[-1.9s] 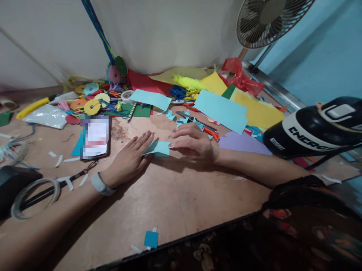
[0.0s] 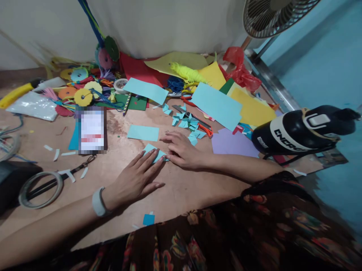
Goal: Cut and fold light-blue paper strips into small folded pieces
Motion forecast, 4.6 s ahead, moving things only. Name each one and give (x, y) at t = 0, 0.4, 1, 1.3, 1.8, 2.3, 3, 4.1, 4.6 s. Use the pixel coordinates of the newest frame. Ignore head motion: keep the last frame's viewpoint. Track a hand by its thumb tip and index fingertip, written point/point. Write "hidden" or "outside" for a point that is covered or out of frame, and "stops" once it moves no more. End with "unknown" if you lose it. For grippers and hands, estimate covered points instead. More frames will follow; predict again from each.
left hand: (161, 185)/(165, 160) (162, 187)/(165, 161) (162, 186)/(164, 161) (163, 186)/(163, 161) (161, 181)/(161, 161) (158, 182)/(158, 160) (152, 183)/(152, 162) (156, 177)/(158, 168) (148, 171)/(152, 169)
right hand: (166, 156)/(169, 156) (167, 155)/(169, 156) (167, 155)/(168, 156) (168, 156)/(170, 157) (166, 171)/(158, 150) (171, 188)/(160, 154) (169, 190)/(155, 160) (157, 154)/(154, 144) (158, 155)/(152, 143)

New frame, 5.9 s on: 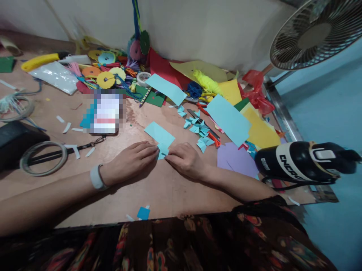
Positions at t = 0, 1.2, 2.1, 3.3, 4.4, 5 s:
right hand: (169, 158)/(167, 159) (170, 158)/(168, 158) (170, 159)/(168, 158) (173, 177)/(166, 153) (175, 169)/(170, 149) (179, 170)/(176, 159)

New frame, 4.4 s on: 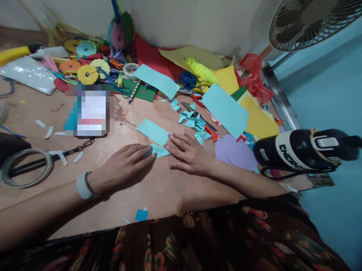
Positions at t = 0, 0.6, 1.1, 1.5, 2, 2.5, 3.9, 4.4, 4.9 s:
left hand: (146, 164)/(156, 157) (147, 163)/(159, 156) stops
right hand: (171, 167)/(165, 147) (176, 169)/(171, 157) (176, 168)/(171, 157) (176, 166)/(171, 155) (177, 164)/(172, 155) (178, 163)/(172, 155) (174, 169)/(168, 152) (172, 174)/(166, 148) (175, 173)/(165, 152)

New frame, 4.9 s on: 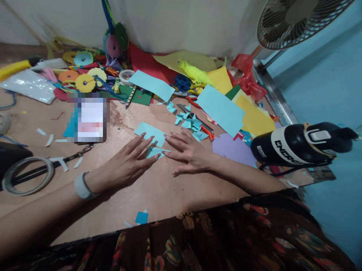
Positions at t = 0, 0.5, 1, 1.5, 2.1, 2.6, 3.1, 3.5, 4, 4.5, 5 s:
left hand: (146, 166)/(160, 158) (145, 166)/(161, 158) (145, 166)/(160, 158) (146, 167)/(160, 157) (148, 166)/(158, 155) (148, 166)/(156, 155) (148, 165)/(156, 153) (150, 166)/(155, 155) stops
right hand: (174, 174)/(163, 154) (165, 169)/(156, 150) (162, 169)/(153, 150) (178, 166)/(171, 155) (165, 150)/(161, 142) (167, 149)/(163, 140) (163, 152)/(162, 141) (162, 153)/(160, 148) (163, 156)/(167, 157) stops

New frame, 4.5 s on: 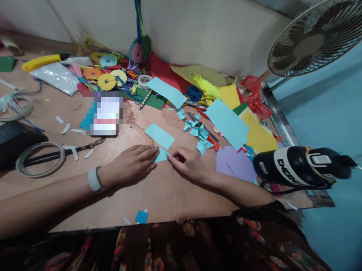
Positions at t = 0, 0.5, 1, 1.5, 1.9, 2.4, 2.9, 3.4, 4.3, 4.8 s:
right hand: (169, 157)/(173, 161) (171, 157)/(172, 161) (170, 166)/(164, 165) (169, 167)/(164, 165) (169, 165)/(168, 166) (169, 165)/(166, 163) (169, 165)/(167, 165) (165, 170)/(164, 160) (160, 172)/(161, 153) (158, 170)/(159, 151)

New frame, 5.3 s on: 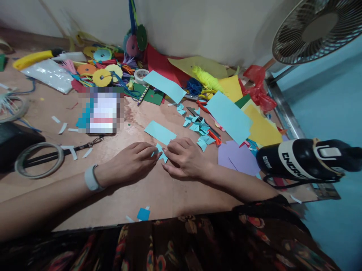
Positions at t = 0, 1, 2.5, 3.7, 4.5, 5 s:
left hand: (151, 163)/(161, 159) (156, 166)/(162, 154) (160, 184)/(165, 162) (157, 182)/(169, 161) stops
right hand: (164, 166)/(163, 152) (170, 155)/(167, 152) (166, 148)/(169, 148) stops

